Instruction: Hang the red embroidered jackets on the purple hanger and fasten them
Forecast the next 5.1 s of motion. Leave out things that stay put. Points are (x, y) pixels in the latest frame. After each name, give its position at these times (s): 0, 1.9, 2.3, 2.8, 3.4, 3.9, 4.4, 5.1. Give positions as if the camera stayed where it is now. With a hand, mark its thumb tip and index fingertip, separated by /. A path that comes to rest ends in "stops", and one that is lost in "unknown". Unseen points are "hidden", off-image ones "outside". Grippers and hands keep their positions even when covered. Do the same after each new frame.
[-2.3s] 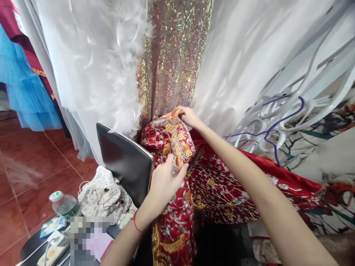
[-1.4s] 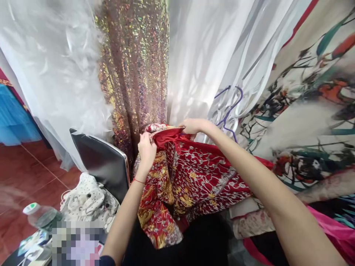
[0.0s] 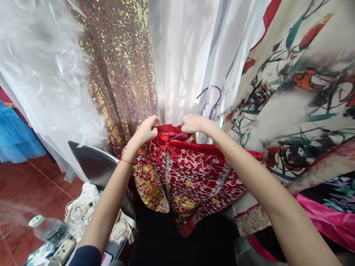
red and gold embroidered jacket: (155, 166) (177, 151) (173, 152) (155, 153) (193, 141) (183, 153) (201, 156) (192, 156)
right hand: (183, 130)/(183, 132) (229, 145)/(223, 149) (228, 144)/(223, 149) (222, 152)/(216, 151) (286, 137)/(279, 135) (277, 165)/(272, 157) (307, 175)/(304, 173) (275, 214)/(276, 211)

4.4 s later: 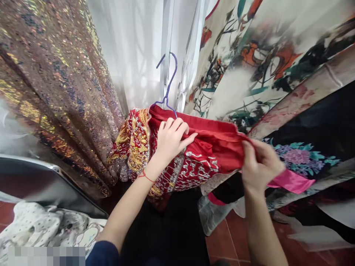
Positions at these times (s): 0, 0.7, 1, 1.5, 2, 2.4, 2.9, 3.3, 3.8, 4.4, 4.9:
red and gold embroidered jacket: (166, 140) (159, 142) (162, 145) (161, 146) (161, 147) (162, 147) (169, 147) (166, 151) (164, 156) (159, 152) (161, 151)
left hand: (196, 133)/(184, 134) (192, 147)/(191, 133) (189, 138)/(188, 125) (187, 159)/(191, 156) (195, 176)/(195, 167) (172, 159)/(175, 158) (158, 147)/(158, 153) (153, 153)/(152, 151) (149, 127)/(149, 125) (160, 117)/(158, 107) (122, 121)/(123, 120)
right hand: (246, 142)/(244, 141) (225, 176)/(226, 174) (238, 183)/(235, 180) (208, 206)/(208, 212) (214, 162)/(212, 162) (212, 131)/(203, 133) (216, 135)/(220, 146) (201, 146)/(209, 135) (164, 139)/(163, 139) (173, 126)/(173, 115) (198, 140)/(206, 129)

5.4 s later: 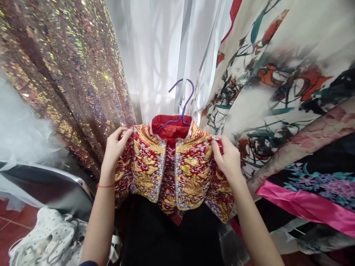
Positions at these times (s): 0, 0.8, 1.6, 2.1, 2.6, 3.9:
red and gold embroidered jacket: (173, 166) (172, 174) (178, 167) (180, 161) stops
left hand: (131, 132)/(130, 135) (162, 141)/(164, 140) (157, 185)/(157, 181) unknown
right hand: (215, 142)/(214, 140) (181, 139)/(180, 141) (175, 192)/(174, 197) (177, 204)/(174, 204) (171, 212)/(173, 209) (169, 209)/(169, 206)

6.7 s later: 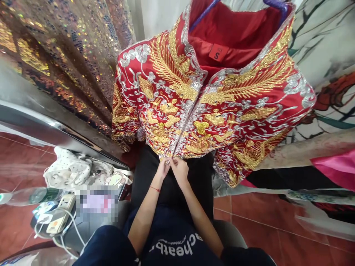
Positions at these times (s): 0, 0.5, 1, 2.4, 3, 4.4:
red and gold embroidered jacket: (194, 107) (194, 108) (197, 106) (196, 117) (198, 119) (196, 110)
left hand: (170, 157)/(169, 159) (171, 158)/(169, 159) (175, 155)/(174, 154) (179, 145)/(178, 150) (189, 74)/(199, 44) (139, 46)/(137, 69)
right hand: (170, 159)/(170, 163) (171, 160)/(172, 163) (176, 144)/(174, 151) (206, 81)/(188, 96) (197, 84)/(189, 108) (289, 65)/(275, 88)

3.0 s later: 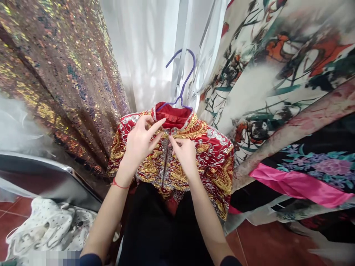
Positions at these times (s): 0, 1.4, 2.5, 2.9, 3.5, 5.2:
red and gold embroidered jacket: (172, 155) (171, 149) (175, 149) (175, 150) (177, 153) (177, 149)
left hand: (161, 132)/(164, 120) (135, 120)/(133, 129) (137, 129)/(138, 135) (138, 130)/(139, 135) (152, 146)/(140, 134) (156, 182)/(153, 189)
right hand: (168, 135)/(168, 148) (212, 124)/(212, 134) (180, 146)/(178, 150) (176, 136)/(172, 147) (177, 166)/(176, 177) (164, 188)/(165, 188)

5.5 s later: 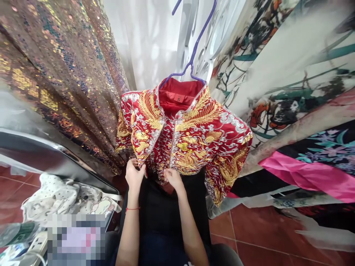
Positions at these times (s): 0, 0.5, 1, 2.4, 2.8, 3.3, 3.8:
red and gold embroidered jacket: (180, 133) (183, 140) (181, 140) (208, 162) (222, 174) outside outside
left hand: (144, 164)/(139, 161) (138, 140)/(128, 129) unknown
right hand: (165, 167)/(164, 171) (192, 97)/(202, 99) (194, 99)/(200, 108) (212, 116)/(210, 125) (252, 139)/(244, 151) unknown

